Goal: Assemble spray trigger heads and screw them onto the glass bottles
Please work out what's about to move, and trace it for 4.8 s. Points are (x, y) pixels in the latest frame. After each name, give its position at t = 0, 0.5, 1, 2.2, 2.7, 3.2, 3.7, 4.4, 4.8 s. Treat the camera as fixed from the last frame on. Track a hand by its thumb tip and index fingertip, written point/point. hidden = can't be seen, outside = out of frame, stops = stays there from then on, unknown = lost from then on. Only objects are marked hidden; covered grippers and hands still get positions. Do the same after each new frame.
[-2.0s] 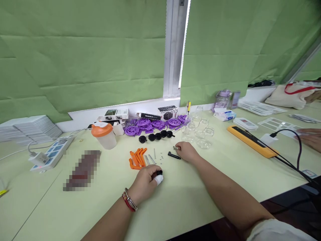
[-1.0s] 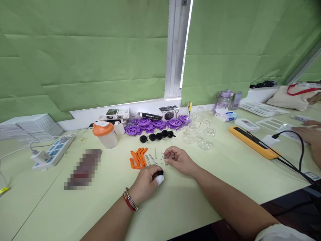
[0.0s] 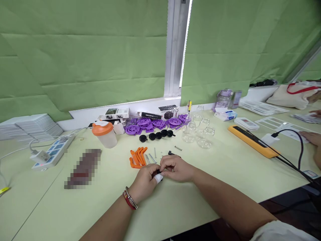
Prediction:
bunch of black L-shaped nozzle parts: (157, 173) (151, 182) hidden (147, 178) stops
black L-shaped nozzle part: (172, 153) (172, 153) (172, 153) (171, 153) hidden hidden hidden (214, 137) (217, 139)
left hand: (162, 174)/(162, 177) (153, 171)/(157, 163) (169, 190)/(172, 165) unknown
right hand: (162, 175)/(161, 174) (159, 170)/(161, 171) (161, 175)/(154, 173) (170, 155)/(168, 147) (189, 157)/(184, 151) (222, 148)/(219, 144) (212, 138)/(208, 135) (215, 134)/(213, 130) (226, 129)/(226, 121)

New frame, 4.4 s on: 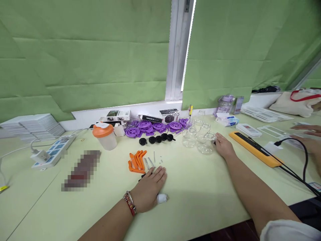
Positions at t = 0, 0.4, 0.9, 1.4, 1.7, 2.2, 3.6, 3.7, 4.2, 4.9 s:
thin white plastic pin: (154, 156) (154, 156) (154, 156) (166, 155) (173, 155) (185, 154) hidden hidden hidden hidden
left hand: (167, 199)/(169, 175) (167, 200)/(169, 175) (145, 168)/(150, 158) (133, 159)/(137, 155) stops
right hand: (216, 139)/(214, 135) (227, 135)/(227, 127) (162, 155)/(161, 156) (154, 157)/(156, 156) (151, 157)/(154, 156) (189, 158)/(190, 161) (167, 154)/(162, 153) (162, 155)/(159, 153) (179, 158)/(178, 160) (215, 147)/(213, 148)

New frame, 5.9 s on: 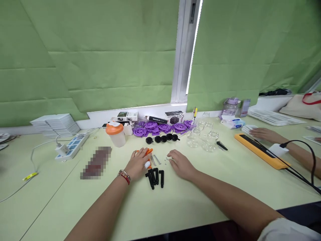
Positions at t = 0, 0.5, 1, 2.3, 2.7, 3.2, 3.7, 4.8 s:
black pump cap with dip tube: (149, 141) (149, 141) (149, 141) (127, 147) (128, 149) (128, 150) (137, 153) (142, 155)
orange trigger lever: (146, 159) (146, 159) (146, 159) (146, 159) (146, 159) (133, 162) (160, 146) (161, 143)
left hand: (148, 162)/(152, 153) (147, 162)/(151, 153) (144, 147)/(144, 140) (129, 149)/(127, 140) (125, 154)/(128, 142) (125, 148)/(128, 144) (136, 150)/(139, 148) (142, 155)/(144, 150)
right hand: (172, 159)/(168, 157) (167, 162)/(163, 160) (175, 150)/(174, 148) (173, 153)/(171, 151) (161, 156)/(159, 157) (143, 166)/(145, 168) (165, 150)/(166, 153) (166, 151)/(165, 153)

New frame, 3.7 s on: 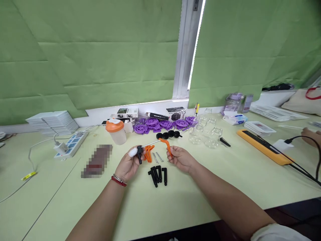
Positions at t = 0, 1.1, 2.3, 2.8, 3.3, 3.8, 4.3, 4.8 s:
black pump cap with dip tube: (139, 151) (145, 153) (140, 157) (137, 157) (137, 157) (138, 156) (139, 157) (151, 165)
orange trigger lever: (168, 145) (167, 144) (149, 153) (146, 152) (146, 152) (147, 152) (148, 153) (154, 158)
small metal spring: hidden hidden hidden hidden hidden (163, 153) (174, 138) (152, 153)
left hand: (138, 148)/(140, 146) (145, 153)/(146, 148) (138, 149)/(143, 149) (135, 149)/(139, 148) (135, 148)/(140, 148) (135, 148)/(140, 148) (136, 148)/(141, 149) (147, 154)/(154, 154)
right hand: (168, 148)/(168, 150) (169, 149)/(168, 151) (168, 151)/(167, 152) (163, 160)/(164, 161) (164, 160)/(165, 162) (167, 155)/(167, 158) (177, 141)/(175, 140) (155, 148)/(154, 148)

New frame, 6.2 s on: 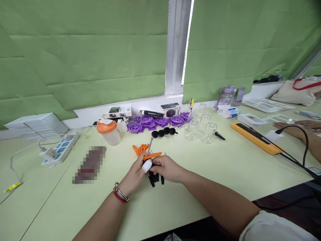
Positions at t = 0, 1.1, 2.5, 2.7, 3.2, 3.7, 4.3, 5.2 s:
black L-shaped nozzle part: (162, 180) (160, 165) (152, 165) (152, 164) (151, 166) (153, 165) (150, 162) (154, 172)
black pump cap with dip tube: (148, 161) (141, 163) (139, 161) (139, 161) (138, 162) (141, 156) (146, 153) (146, 157)
orange trigger lever: (152, 155) (144, 153) (143, 153) (143, 152) (143, 153) (147, 149) stops
left hand: (147, 161)/(150, 156) (147, 160)/(147, 160) (148, 167)/(145, 160) (148, 167)/(145, 159) (148, 167)/(145, 161) (147, 164)/(140, 153) (160, 178)/(144, 144) (161, 186)/(149, 146)
right hand: (151, 169)/(148, 170) (162, 169)/(160, 171) (156, 168)/(153, 168) (156, 167)/(152, 167) (154, 170)/(151, 169) (154, 170)/(149, 166) (150, 171)/(151, 167) (151, 171)/(151, 169)

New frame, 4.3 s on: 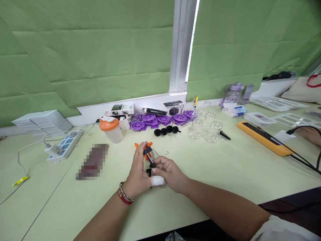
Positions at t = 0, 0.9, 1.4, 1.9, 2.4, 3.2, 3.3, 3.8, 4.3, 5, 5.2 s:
black L-shaped nozzle part: (152, 163) (157, 174) (153, 172) hidden hidden hidden hidden hidden hidden hidden hidden
black pump cap with dip tube: (148, 152) (148, 156) (146, 159) (147, 167) (146, 168) (147, 170) (148, 171) (154, 181) (156, 185) (156, 184) (155, 182)
orange trigger lever: (149, 145) (149, 146) (147, 147) (137, 181) (136, 181) (137, 183) (138, 184) (142, 192) stops
left hand: (163, 177)/(147, 143) (164, 186)/(151, 145) (159, 178)/(145, 144) (142, 160)/(148, 152) (143, 158)/(148, 155) (144, 160)/(151, 157) (145, 161)/(153, 158) (153, 169)/(156, 170) (157, 174)/(159, 173) (157, 173)/(158, 173) (156, 171)/(157, 172)
right hand: (152, 170)/(153, 166) (153, 171)/(153, 168) (159, 159)/(157, 159) (169, 154)/(167, 154) (170, 154)/(170, 156) (168, 152)/(164, 152) (164, 154)/(161, 154) (155, 173)/(154, 174) (157, 180)/(157, 179) (156, 185)/(155, 178) (156, 184)/(153, 176)

